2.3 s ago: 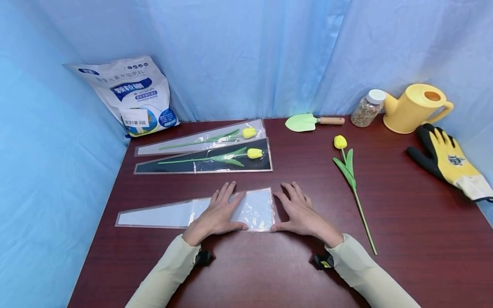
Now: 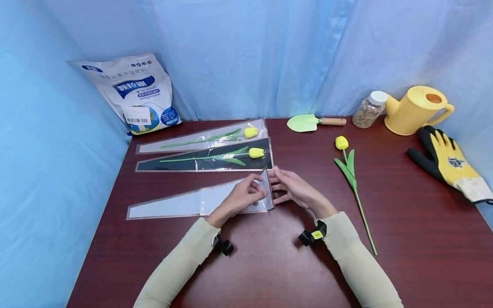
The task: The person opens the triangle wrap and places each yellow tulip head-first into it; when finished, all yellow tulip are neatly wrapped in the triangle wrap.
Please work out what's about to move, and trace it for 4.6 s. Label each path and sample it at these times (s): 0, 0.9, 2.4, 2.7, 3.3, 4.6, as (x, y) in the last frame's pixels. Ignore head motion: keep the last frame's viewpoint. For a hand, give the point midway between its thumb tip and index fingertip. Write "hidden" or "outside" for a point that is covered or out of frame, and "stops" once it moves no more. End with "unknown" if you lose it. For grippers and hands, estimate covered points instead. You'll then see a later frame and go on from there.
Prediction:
right hand: (273, 170) (270, 170) (277, 179) (281, 185) (282, 185) (296, 176)

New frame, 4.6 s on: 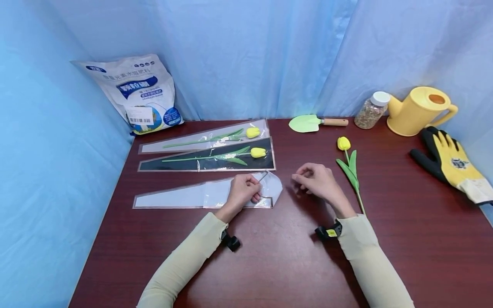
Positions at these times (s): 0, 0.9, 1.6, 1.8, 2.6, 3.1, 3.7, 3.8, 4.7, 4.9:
yellow tulip with green stem: (357, 188) (357, 188) (358, 189) (357, 188) (363, 181) (370, 176) (375, 178) (376, 178) (380, 171) (378, 170)
right hand: (298, 176) (363, 179) (359, 200) (359, 200) (361, 190) (365, 184) (365, 183) (365, 183) (364, 173) (362, 170)

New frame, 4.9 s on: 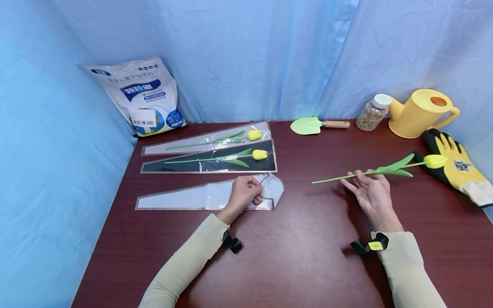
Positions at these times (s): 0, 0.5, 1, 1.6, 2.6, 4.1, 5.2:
white triangular plastic flower sleeve: (215, 196) (215, 195) (214, 196) (215, 196) (209, 194) (204, 195) (205, 200)
yellow tulip with green stem: (379, 172) (364, 168) (342, 168) (334, 169) (327, 170) (308, 174) (292, 176)
left hand: (266, 189) (266, 188) (266, 188) (266, 188) (268, 185) (265, 179) (266, 178)
right hand: (363, 172) (347, 168) (327, 169) (320, 171) (311, 172) stops

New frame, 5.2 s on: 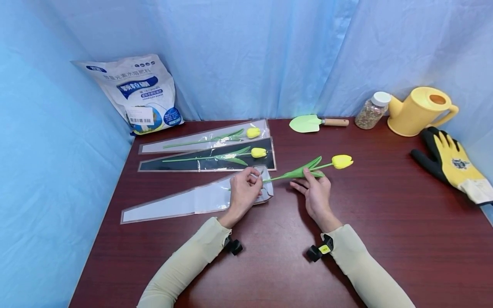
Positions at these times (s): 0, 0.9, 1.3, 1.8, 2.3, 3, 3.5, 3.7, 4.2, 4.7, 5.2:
white triangular plastic flower sleeve: (203, 199) (203, 200) (203, 200) (202, 200) (205, 199) (211, 198) (221, 192) (223, 190) (227, 187) stops
yellow tulip with green stem: (291, 175) (274, 181) (271, 181) (260, 182) (255, 184) (255, 184) (263, 179) (267, 176) stops
right hand: (308, 168) (298, 172) (299, 173) (292, 174) (287, 177) (288, 176) (297, 171) (300, 169) (304, 166) (311, 160) (324, 154)

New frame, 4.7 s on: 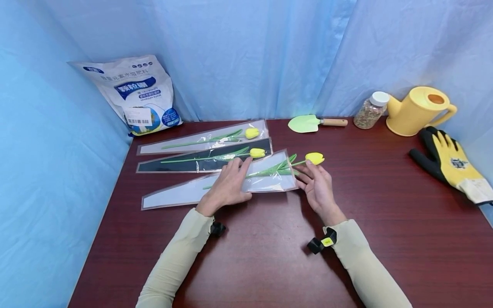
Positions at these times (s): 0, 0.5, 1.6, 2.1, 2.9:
yellow tulip with green stem: (265, 173) (266, 174) (250, 182) (240, 186) (227, 187)
right hand: (310, 161) (322, 155) (306, 162) (300, 164) (290, 169)

